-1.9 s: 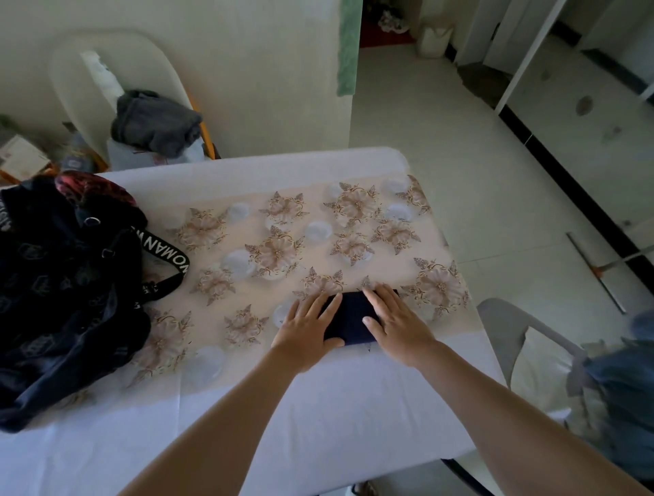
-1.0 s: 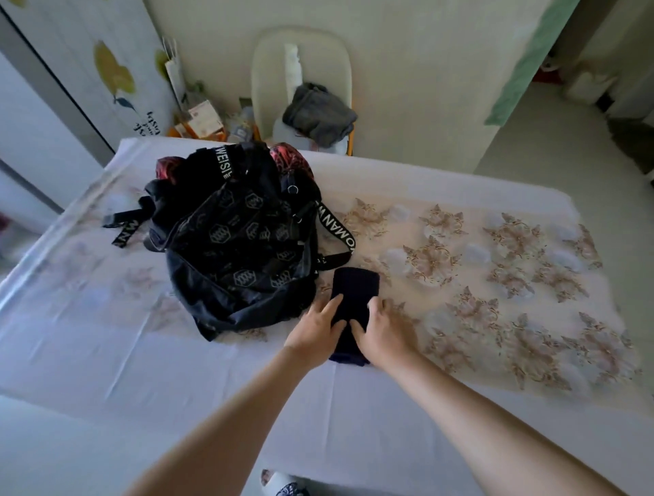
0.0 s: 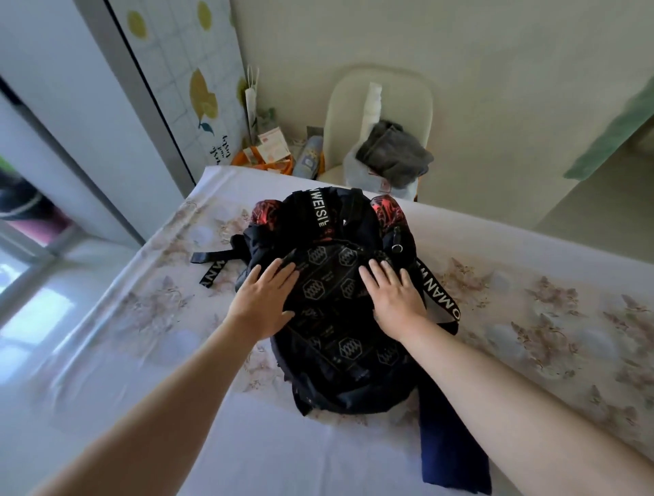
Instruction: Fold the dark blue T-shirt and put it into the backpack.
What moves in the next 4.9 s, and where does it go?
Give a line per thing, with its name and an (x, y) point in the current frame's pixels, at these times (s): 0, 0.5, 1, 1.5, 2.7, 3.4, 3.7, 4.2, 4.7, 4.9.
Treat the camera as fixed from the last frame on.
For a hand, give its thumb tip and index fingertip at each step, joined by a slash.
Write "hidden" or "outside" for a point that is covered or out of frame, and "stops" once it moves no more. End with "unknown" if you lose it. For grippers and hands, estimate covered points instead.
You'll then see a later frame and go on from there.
rolled dark blue T-shirt: (450, 430) (450, 430) (450, 430) (450, 430) (450, 430) (469, 472) (461, 399) (345, 337) (341, 336) (333, 329)
black patterned backpack: (335, 297) (346, 314) (343, 302) (344, 304) (338, 310) (338, 312) (338, 312) (341, 317) (342, 316) (351, 316)
left hand: (295, 308)/(296, 265) (300, 214)/(298, 219) (287, 216)/(288, 195) (284, 242)/(310, 222) (433, 352)/(440, 334) (522, 476)/(494, 444) (467, 395)/(480, 368) (301, 305)/(306, 280) (320, 264)/(325, 253) (316, 213)/(319, 212)
right hand: (383, 303)/(364, 261) (402, 218)/(391, 216) (367, 236)/(341, 217) (395, 231)/(356, 214) (453, 378)/(457, 354) (525, 466)/(525, 411) (504, 397)/(500, 368) (346, 313)/(352, 304) (340, 374)/(345, 313) (342, 361)/(340, 304)

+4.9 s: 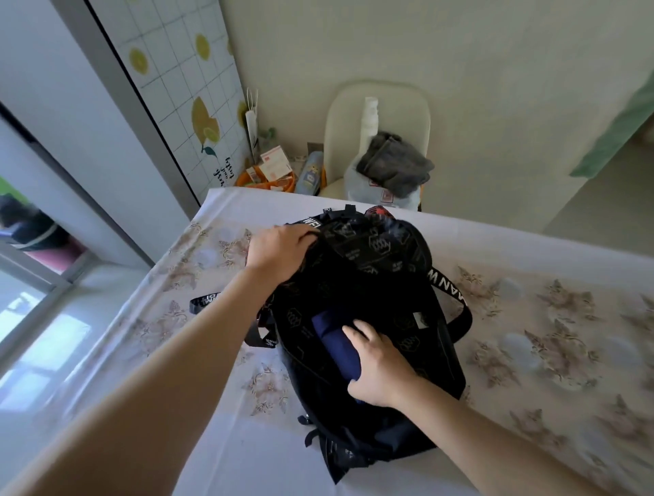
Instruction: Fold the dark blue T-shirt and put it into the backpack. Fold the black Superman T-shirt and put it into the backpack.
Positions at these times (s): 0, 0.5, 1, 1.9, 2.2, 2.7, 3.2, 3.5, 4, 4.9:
rolled dark blue T-shirt: (341, 346) (315, 320) (294, 308) hidden hidden hidden hidden hidden hidden hidden
black patterned backpack: (358, 332) (355, 323) (358, 315) (343, 320) stops
left hand: (314, 232)/(318, 230) (302, 221)/(305, 222) (299, 219)/(308, 218) (514, 343)/(512, 326) outside unknown
right hand: (349, 381)/(345, 321) (307, 338)/(322, 292) (287, 305)/(303, 277) (533, 370)/(513, 371) outside unknown

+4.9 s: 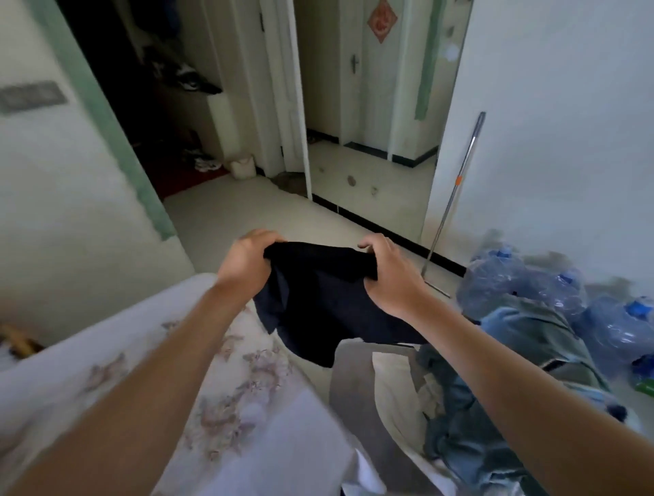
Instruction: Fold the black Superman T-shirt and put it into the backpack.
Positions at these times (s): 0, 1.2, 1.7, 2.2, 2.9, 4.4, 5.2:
black Superman T-shirt: (322, 299) (160, 457) outside outside outside (143, 434) (114, 470)
left hand: (257, 262)/(284, 248) outside outside outside outside outside outside
right hand: (369, 278)/(358, 248) outside/(129, 483) outside/(99, 489) (72, 491)/(62, 468) (79, 437)/(36, 449) (106, 476)/(106, 469) outside

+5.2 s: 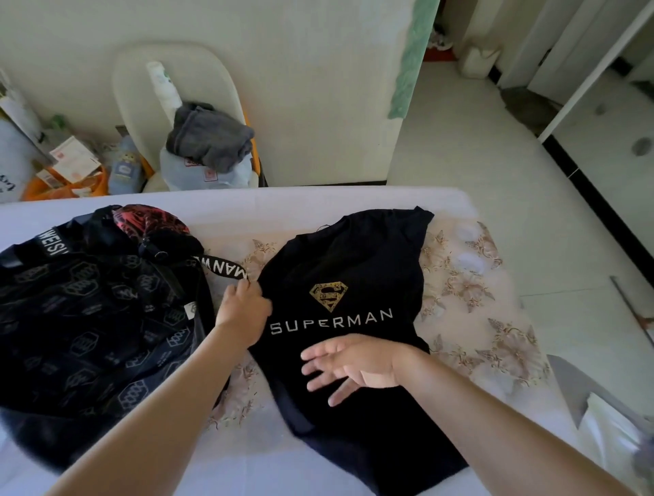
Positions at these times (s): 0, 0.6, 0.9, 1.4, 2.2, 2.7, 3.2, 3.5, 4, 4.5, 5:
black Superman T-shirt: (347, 343) (332, 361) (335, 376) (326, 385) (342, 398) (380, 415) (382, 435) (389, 437) (374, 373) (375, 353) (369, 354)
left hand: (256, 310)/(271, 306) (286, 416)/(325, 367) (328, 456)/(342, 425) (314, 463)/(304, 457) (344, 464)/(360, 450) (391, 468)/(406, 448) outside (408, 422)/(411, 413) (416, 285)/(417, 267) (422, 267)/(428, 238) (405, 292)/(407, 263)
right hand: (318, 364)/(307, 361) (407, 395)/(423, 406) (420, 417)/(433, 407) (393, 437)/(377, 410) (389, 447)/(385, 387) (518, 468)/(482, 460) (472, 469)/(445, 444) (461, 399)/(444, 386) (465, 272)/(450, 242) (433, 276)/(428, 278) (439, 267)/(433, 259)

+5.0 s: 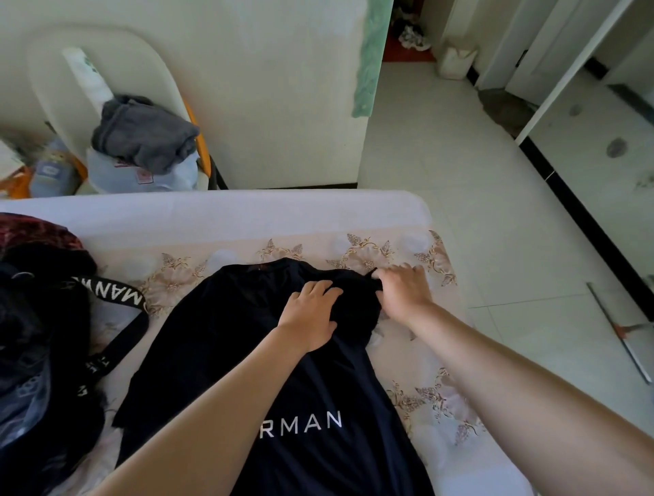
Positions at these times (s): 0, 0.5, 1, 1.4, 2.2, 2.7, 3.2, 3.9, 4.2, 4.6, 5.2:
black Superman T-shirt: (281, 399) (286, 411) (288, 409) (291, 408) (294, 403) (288, 395) (293, 411) outside outside (297, 405) (290, 337)
left hand: (335, 317)/(340, 282) (327, 259)/(341, 260) (355, 315)/(357, 283) (295, 311)/(302, 288) (188, 301)/(186, 297) (244, 312)/(239, 280) (256, 349)/(261, 329) outside (194, 475)/(197, 467) (177, 319)/(180, 312) (250, 411)/(240, 364)
right hand: (378, 286)/(373, 276) (363, 301)/(363, 286) (461, 288)/(468, 266) (337, 327)/(335, 290) (273, 319)/(274, 289) (317, 308)/(330, 276) (310, 341)/(315, 304) outside outside (359, 372)/(360, 367) (307, 407)/(301, 349)

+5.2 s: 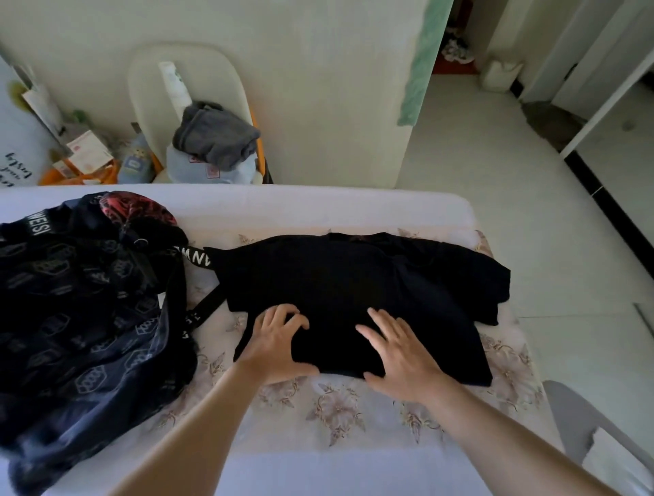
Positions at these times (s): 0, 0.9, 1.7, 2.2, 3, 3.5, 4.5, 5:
black Superman T-shirt: (358, 305) (376, 383) (372, 354) (365, 363) (369, 393) (369, 393) (376, 362) (392, 373)
left hand: (318, 365)/(308, 329) (338, 328)/(352, 310) (326, 292)/(334, 269) (392, 376)/(379, 342) (295, 450)/(282, 406) (354, 390)/(352, 375) (498, 312)/(516, 294) (480, 301)/(512, 316)
right hand: (365, 370)/(360, 322) (434, 341)/(414, 319) (444, 308)/(437, 276) (474, 389)/(485, 388) (381, 451)/(369, 403) (420, 402)/(412, 375) (527, 338)/(531, 329) (506, 358)/(509, 347)

